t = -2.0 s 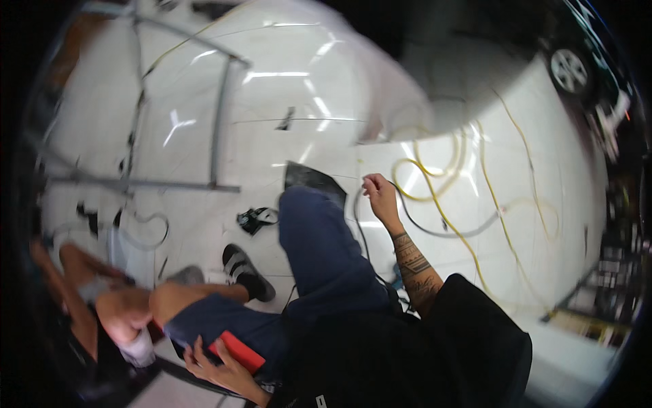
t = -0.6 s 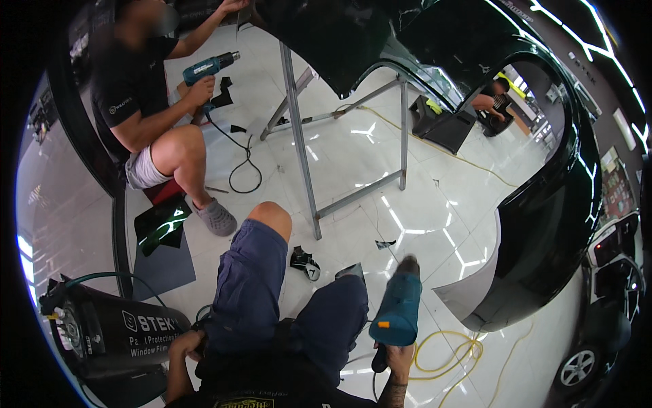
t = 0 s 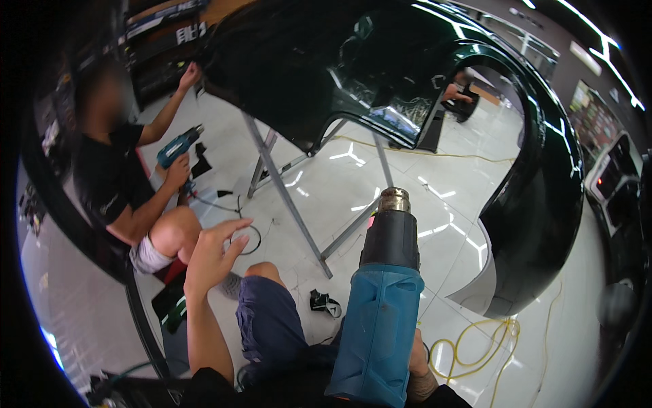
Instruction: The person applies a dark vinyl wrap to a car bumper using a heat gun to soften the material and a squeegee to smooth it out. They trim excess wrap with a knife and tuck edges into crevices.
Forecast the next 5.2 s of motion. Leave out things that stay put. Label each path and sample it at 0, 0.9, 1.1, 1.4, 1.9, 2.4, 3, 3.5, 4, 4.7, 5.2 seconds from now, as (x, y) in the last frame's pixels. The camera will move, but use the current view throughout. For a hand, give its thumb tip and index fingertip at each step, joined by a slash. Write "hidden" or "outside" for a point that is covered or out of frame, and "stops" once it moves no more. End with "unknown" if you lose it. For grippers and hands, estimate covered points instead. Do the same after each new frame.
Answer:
teal Makita heat gun: (382, 311) (304, 262) (306, 259) (300, 266) (322, 262) (364, 285) (417, 284) (413, 341) (413, 335) stops
red squeegee with blue felt edge: hidden hidden hidden hidden hidden hidden hidden hidden (242, 357) (376, 202) (358, 245)
left hand: (247, 238)/(248, 225) (270, 169)/(277, 172) (278, 176)/(285, 180) (280, 191)/(287, 195) (303, 274)/(303, 272) (300, 276)/(300, 274) (240, 302)/(242, 304) (262, 366)/(262, 369) (234, 345)/(231, 347) (310, 146)/(320, 147) (353, 254)/(344, 221)
right hand: (368, 358)/(373, 329) (301, 319)/(317, 274) (302, 320)/(314, 275) (303, 325)/(313, 280) (314, 327)/(329, 279) (332, 335)/(348, 295) (413, 312)/(416, 303) (399, 353)/(414, 350) (383, 311)/(388, 314) (367, 204)/(366, 186) (350, 250)/(355, 235)

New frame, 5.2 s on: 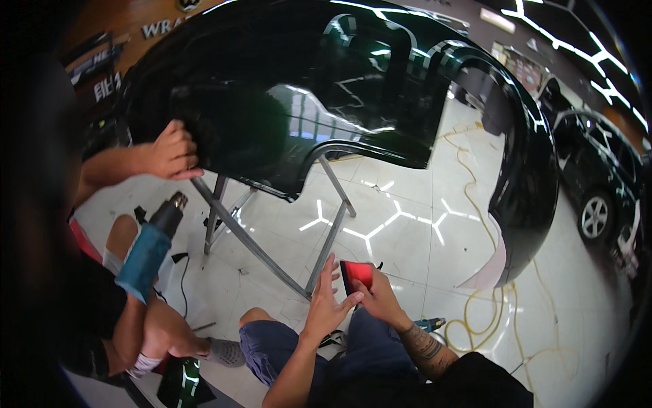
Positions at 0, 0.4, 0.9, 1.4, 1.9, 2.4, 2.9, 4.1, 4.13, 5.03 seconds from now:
red squeegee with blue felt edge: (358, 277) (394, 247) (387, 254) (380, 252) (373, 266) (371, 274) (375, 281) (368, 300) (368, 300) (358, 302)
left hand: (360, 290)/(335, 259) (421, 272)/(421, 237) (410, 158)/(449, 100) (380, 164)/(427, 103) (328, 152)/(337, 80) (305, 145)/(325, 140) (355, 158)/(340, 139) (356, 161)/(353, 160) (361, 162)/(354, 155) (311, 139)/(305, 129)
right hand: (352, 285)/(351, 269) (377, 269)/(382, 230) (388, 248)/(383, 226) (382, 246)/(375, 226) (374, 259)/(368, 241) (371, 267)/(367, 248) (375, 274)/(370, 256) (367, 294)/(361, 277) (367, 293)/(361, 277) (357, 296)/(351, 280)

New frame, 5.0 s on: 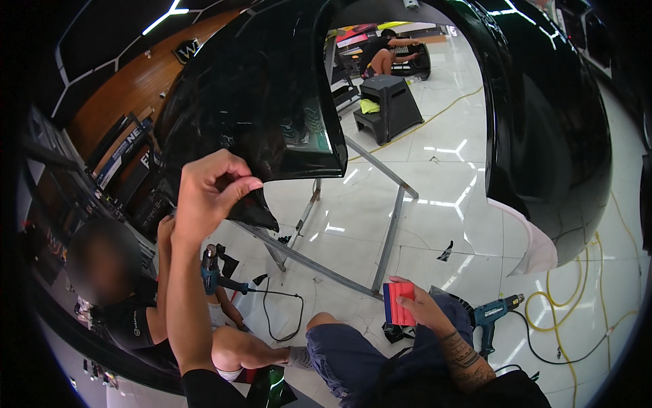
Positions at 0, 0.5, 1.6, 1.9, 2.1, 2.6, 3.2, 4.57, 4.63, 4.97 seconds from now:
red squeegee with blue felt edge: (399, 304) (397, 309) (405, 309) (403, 310) (402, 312) (401, 312) (454, 334) stops
left hand: (254, 180)/(242, 177) (261, 201)/(256, 202) (277, 211)/(267, 221) (271, 222)/(264, 222) (272, 218)/(263, 220) (267, 192)/(254, 211) (265, 200)/(258, 208) (250, 186)/(239, 198) (251, 191)/(238, 202) (251, 173)/(233, 187)
right hand: (396, 298)/(391, 281) (395, 304)/(388, 287) (403, 304)/(396, 286) (400, 305)/(394, 287) (398, 307)/(392, 289) (398, 308)/(391, 290) (445, 332)/(451, 325) stops

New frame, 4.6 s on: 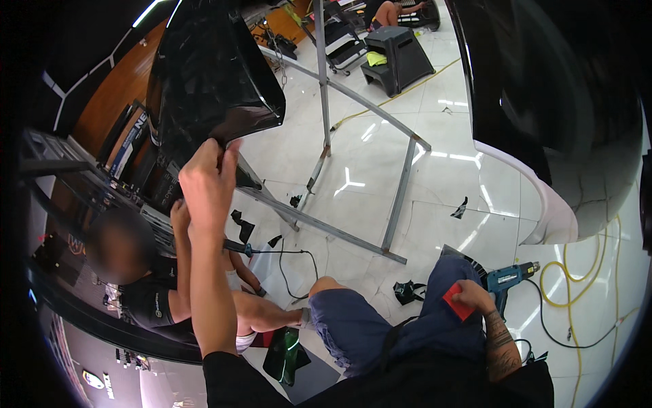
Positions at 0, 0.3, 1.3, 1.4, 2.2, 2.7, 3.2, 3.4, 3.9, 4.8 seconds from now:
teal Makita heat gun: (506, 277) (506, 277) (506, 277) (506, 277) (506, 277) (506, 277) (506, 277) (506, 277) (505, 263) (404, 101)
red squeegee with blue felt edge: (461, 301) (459, 298) (464, 298) (464, 297) (461, 297) (454, 295) (328, 295) (314, 300) (326, 306) (320, 302)
left hand: (229, 151)/(217, 164) (224, 133)/(207, 151) (246, 165)/(244, 183) (240, 172)/(245, 185) (252, 169)/(243, 179) (238, 178)/(236, 201) (343, 299)/(332, 274) (333, 306)/(318, 284) (343, 310)/(320, 287) (340, 312)/(321, 292)
right hand: (452, 298)/(457, 291) (451, 294)/(456, 288) (457, 293)/(462, 289) (456, 293)/(461, 289) (454, 293)/(459, 290) (446, 288)/(450, 283) (396, 312)/(385, 293) (494, 301)/(515, 291) (499, 286)/(509, 281) (439, 151)/(409, 146)

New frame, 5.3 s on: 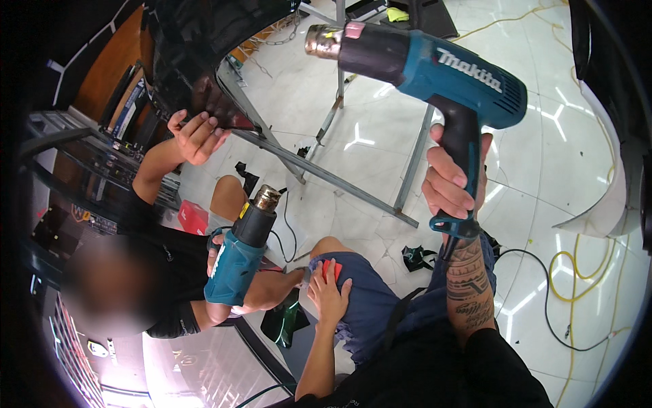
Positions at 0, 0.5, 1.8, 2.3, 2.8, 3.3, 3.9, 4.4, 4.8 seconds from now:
teal Makita heat gun: (443, 73) (429, 81) (467, 165) (477, 180) (415, 172) (296, 146) (284, 172) (324, 265) (297, 277)
red squeegee with blue felt edge: (330, 272) (329, 275) (325, 283) (325, 283) (325, 283) (325, 283) (325, 283) (334, 287) (332, 279)
left hand: (350, 282)/(331, 261) (349, 285)/(330, 264) (219, 57)/(197, 61) (223, 56)/(201, 67) (166, 103)/(193, 120) (268, 166)/(283, 170) (300, 176)/(315, 179) (349, 248)/(345, 247) (358, 269)/(350, 262)
right hand: (488, 134)/(434, 123) (471, 138)/(416, 135) (495, 203)/(449, 181) (492, 220)/(452, 200) (495, 171)/(424, 172) (500, 165)/(431, 162) (499, 177)/(427, 175) (480, 307)/(418, 256) (445, 337)/(405, 275)

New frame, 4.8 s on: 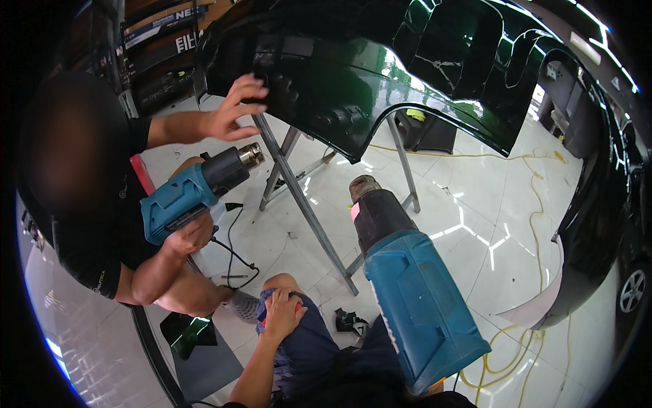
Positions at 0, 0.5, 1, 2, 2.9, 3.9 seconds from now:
teal Makita heat gun: (413, 291) (441, 287) (450, 344) (447, 349) stops
left hand: (306, 311)/(301, 302) (338, 175)/(357, 171) (337, 156)/(350, 159) (360, 165)/(364, 165) (345, 157)/(340, 146) (342, 160)/(344, 149)
right hand: (431, 362)/(407, 317) (438, 320)/(447, 304) (437, 359)/(450, 355) (355, 156)/(372, 154) (363, 166)/(361, 160) (358, 159)/(361, 153)

